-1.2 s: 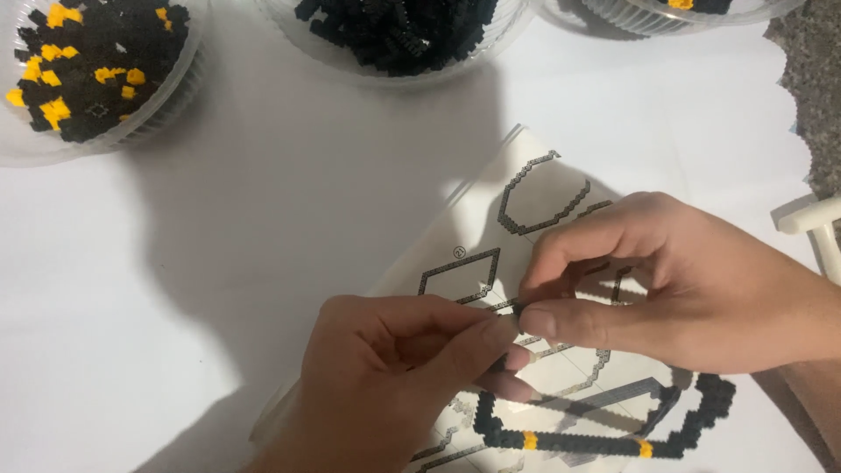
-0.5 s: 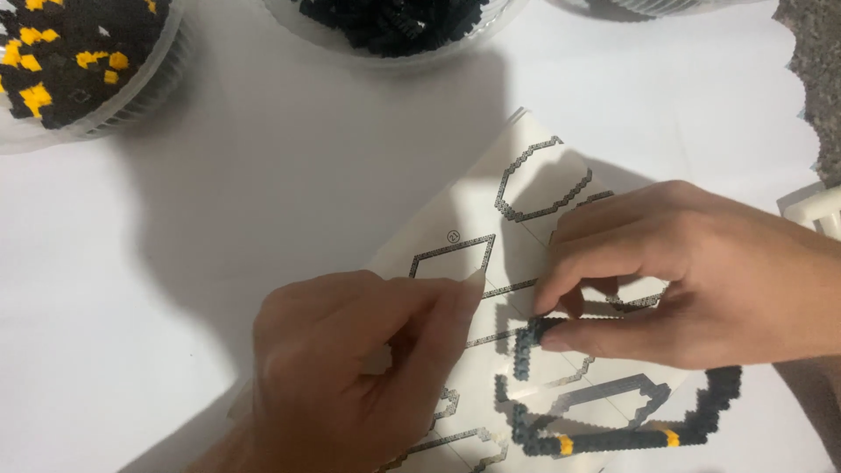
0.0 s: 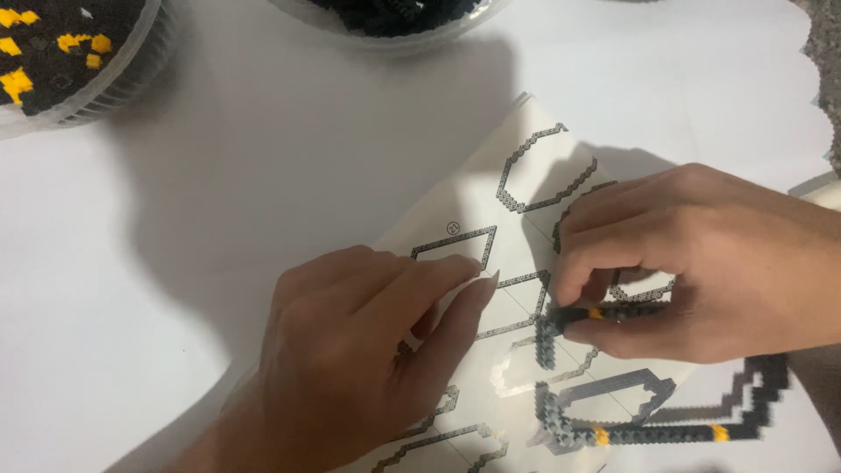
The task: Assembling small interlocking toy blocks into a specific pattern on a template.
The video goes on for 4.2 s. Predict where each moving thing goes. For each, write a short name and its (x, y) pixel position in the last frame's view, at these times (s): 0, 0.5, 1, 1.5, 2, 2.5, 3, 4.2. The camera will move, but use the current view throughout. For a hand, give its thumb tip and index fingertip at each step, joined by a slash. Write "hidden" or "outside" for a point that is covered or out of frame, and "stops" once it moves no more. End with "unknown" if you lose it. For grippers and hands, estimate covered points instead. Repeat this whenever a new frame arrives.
left hand: (476, 282)/(465, 292) (481, 276)/(454, 302) (486, 281)/(464, 296) (487, 280)/(463, 293) (487, 299)/(483, 283) (487, 301)/(486, 287) (489, 294)/(484, 285) (489, 294)/(485, 283)
right hand: (567, 338)/(575, 319) (555, 332)/(582, 313) (556, 345)/(591, 307) (543, 369)/(599, 304) (591, 343)/(599, 318) (591, 333)/(610, 319) (581, 328)/(586, 316) (564, 381)/(594, 310)

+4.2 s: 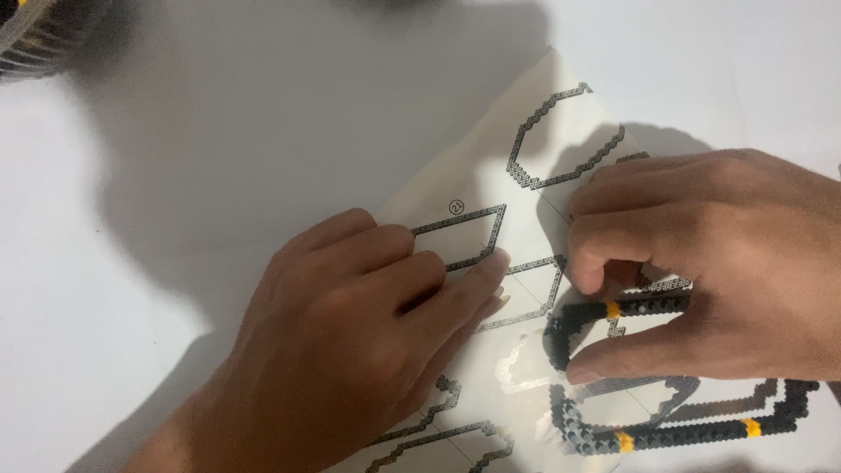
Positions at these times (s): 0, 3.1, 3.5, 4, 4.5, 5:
black and yellow block frame assembly: (677, 372) (685, 384) (685, 384) (694, 425) (700, 399) (677, 410)
tiny dark toy block: hidden (529, 268) hidden hidden hidden (563, 351)
left hand: (493, 284)/(489, 272) (498, 300)/(531, 252) (480, 278)/(502, 283) (520, 316)/(547, 297) (541, 331)/(567, 325) (545, 340)/(565, 338)

